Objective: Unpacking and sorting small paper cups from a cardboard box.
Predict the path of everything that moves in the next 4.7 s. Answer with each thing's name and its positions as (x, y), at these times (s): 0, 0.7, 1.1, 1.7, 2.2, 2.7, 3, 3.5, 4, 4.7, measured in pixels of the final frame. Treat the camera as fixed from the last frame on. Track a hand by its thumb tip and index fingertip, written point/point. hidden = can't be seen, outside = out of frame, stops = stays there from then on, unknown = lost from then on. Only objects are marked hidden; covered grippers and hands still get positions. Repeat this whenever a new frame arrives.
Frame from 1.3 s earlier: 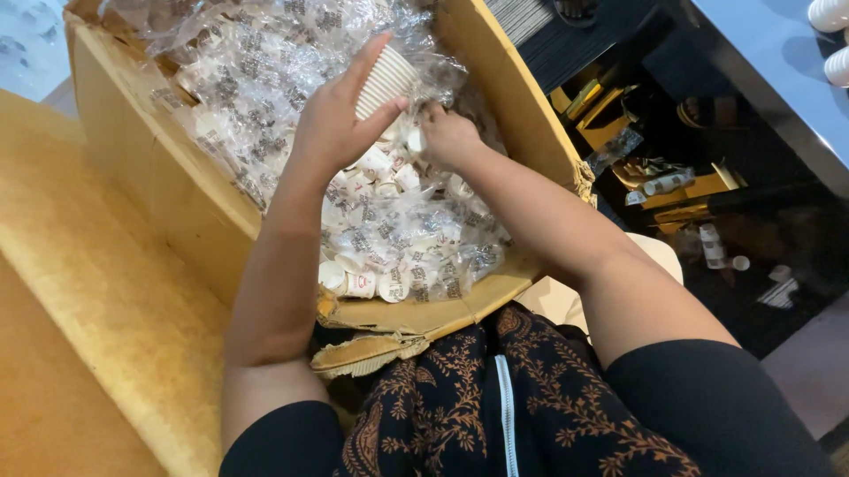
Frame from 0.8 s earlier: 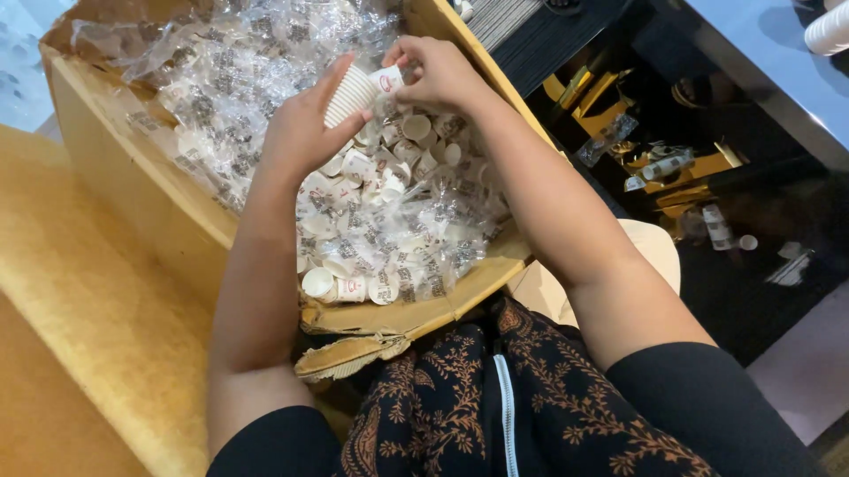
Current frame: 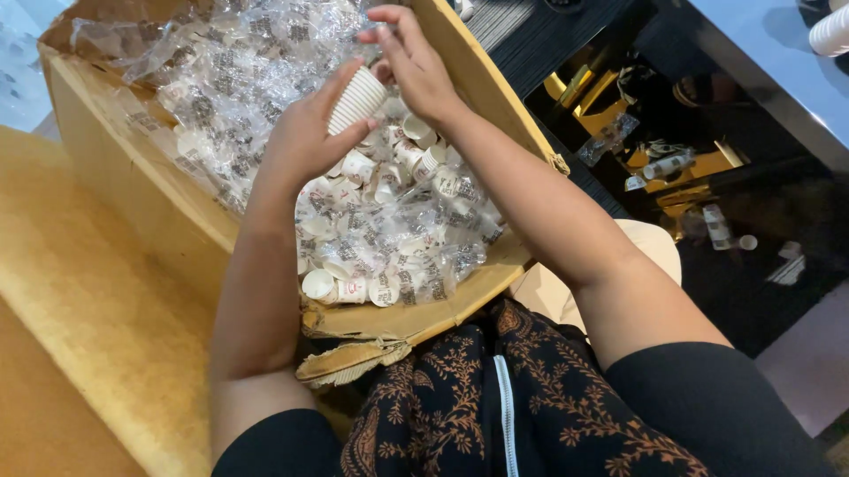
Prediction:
stack of nested white paper cups: (356, 102) (349, 92) (344, 96) (321, 54) (329, 67) (336, 74) (342, 81) (337, 79) (324, 67) (332, 73)
small white paper cup with red print: hidden hidden hidden hidden hidden hidden hidden (387, 137) (381, 29) hidden
left hand: (376, 123)/(356, 55) (370, 114)/(348, 43) (365, 117)/(340, 45) (348, 78)/(296, 18) (356, 88)/(308, 17) (360, 96)/(325, 26) (364, 104)/(337, 36) (355, 100)/(327, 34) (348, 93)/(310, 23) (348, 98)/(318, 25)
right hand: (376, 49)/(367, 37) (415, 113)/(411, 102) (395, 17)/outside (369, 97)/(357, 96) (407, 189)/(403, 173) (429, 191)/(420, 177) (413, 178)/(412, 164) (399, 140)/(387, 136) (365, 53)/(378, 39) (382, 37)/(363, 50)

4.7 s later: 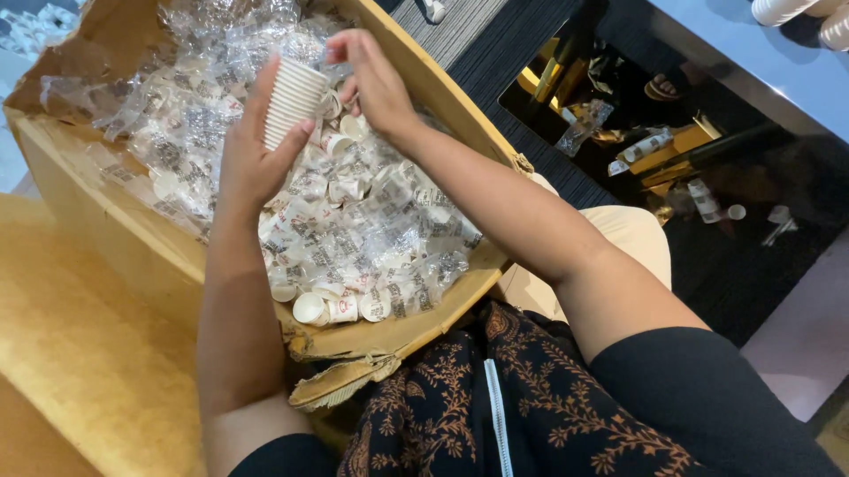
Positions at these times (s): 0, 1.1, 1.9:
small white paper cup with red print: hidden (344, 149) (315, 52)
right hand: (342, 64)/(325, 77) (366, 153)/(370, 154) (342, 30)/(336, 34)

